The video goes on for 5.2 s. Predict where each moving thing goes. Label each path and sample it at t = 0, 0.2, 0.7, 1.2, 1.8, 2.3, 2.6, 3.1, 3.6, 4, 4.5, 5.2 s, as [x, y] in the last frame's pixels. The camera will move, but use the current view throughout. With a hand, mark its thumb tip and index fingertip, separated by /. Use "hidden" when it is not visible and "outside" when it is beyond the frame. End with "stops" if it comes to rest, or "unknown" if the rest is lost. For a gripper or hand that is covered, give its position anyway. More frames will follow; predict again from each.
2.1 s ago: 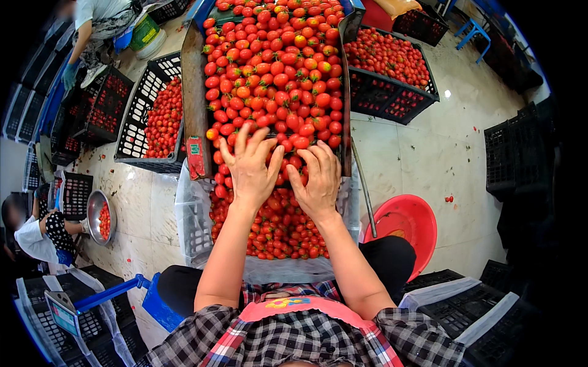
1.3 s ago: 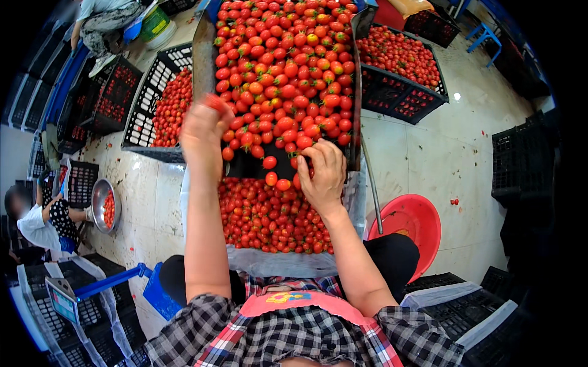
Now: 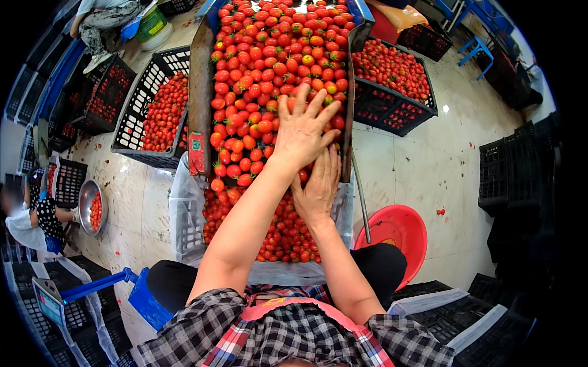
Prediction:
pile of red cherry tomatoes: [278, 87] [280, 89] [278, 98] [281, 99] [282, 89] [279, 89] [284, 92] [296, 84] [280, 78] [277, 84] [281, 80] [270, 81]
left hand: [332, 129]/[332, 101] [309, 140]/[310, 116] [260, 124]/[248, 101] [255, 153]/[245, 134] [297, 141]/[284, 116] [305, 128]/[302, 115] [271, 131]/[271, 120] [299, 143]/[294, 116] [303, 128]/[303, 104] [278, 150]/[278, 128] [267, 153]/[264, 128] [266, 163]/[252, 137]
right hand: [290, 169]/[315, 146] [290, 173]/[303, 155] [319, 162]/[320, 148] [294, 168]/[305, 151] [295, 165]/[314, 142] [292, 168]/[304, 149] [295, 169]/[303, 154] [297, 165]/[318, 143] [283, 168]/[299, 152] [283, 169]/[291, 154] [283, 169]/[292, 153] [274, 172]/[287, 154]

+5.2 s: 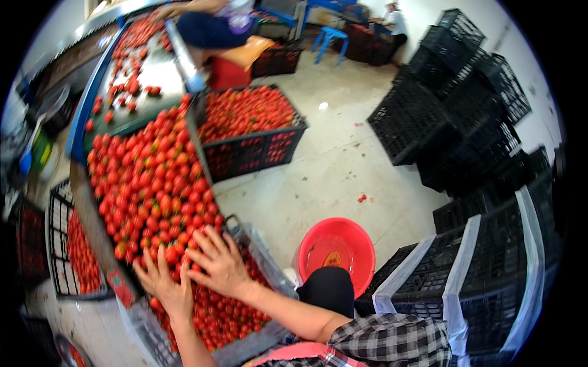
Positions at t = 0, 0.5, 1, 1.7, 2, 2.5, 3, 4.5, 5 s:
pile of red cherry tomatoes: [152, 188] [161, 194] [166, 198] [165, 199] [167, 198] [168, 198] [165, 189] [166, 198] [165, 201]
left hand: [183, 261]/[160, 245] [183, 270]/[161, 257] [165, 233]/[152, 221] [177, 253]/[160, 239] [181, 268]/[168, 253] [142, 271]/[142, 255] [180, 235]/[166, 223] [198, 246]/[193, 232] [172, 252]/[148, 238]
right hand: [193, 267]/[194, 247] [204, 262]/[204, 243] [206, 257]/[205, 236] [205, 257]/[205, 236] [207, 254]/[207, 235] [208, 254]/[208, 235] [207, 252]/[209, 233] [209, 254]/[210, 236] [208, 252]/[209, 239]

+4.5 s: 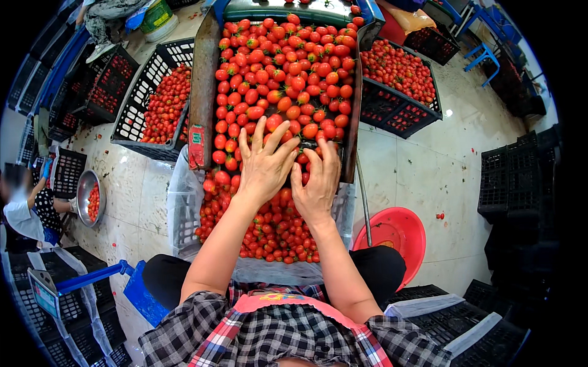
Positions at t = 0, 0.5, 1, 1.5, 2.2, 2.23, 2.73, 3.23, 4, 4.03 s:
pile of red cherry tomatoes: [285, 92] [283, 93] [285, 91] [286, 91] [285, 86] [285, 85] [288, 91] [289, 93] [286, 106] [286, 107]
red cherry tomato: hidden hidden hidden hidden hidden hidden hidden [282, 88] [209, 53] [184, 48]
left hand: [291, 152]/[294, 137] [262, 145]/[244, 119] [268, 126]/[254, 102] [253, 150]/[250, 139] [324, 112]/[324, 87] [318, 111]/[317, 85] [256, 153]/[253, 139] [301, 98]/[298, 83] [216, 62]/[224, 59] [210, 59]/[216, 54]
right hand: [297, 165]/[310, 150] [299, 163]/[308, 152] [294, 164]/[308, 148] [290, 166]/[301, 152] [302, 164]/[323, 139] [301, 163]/[323, 138] [300, 164]/[310, 149] [303, 162]/[314, 148] [304, 163]/[310, 152] [304, 163]/[310, 153]

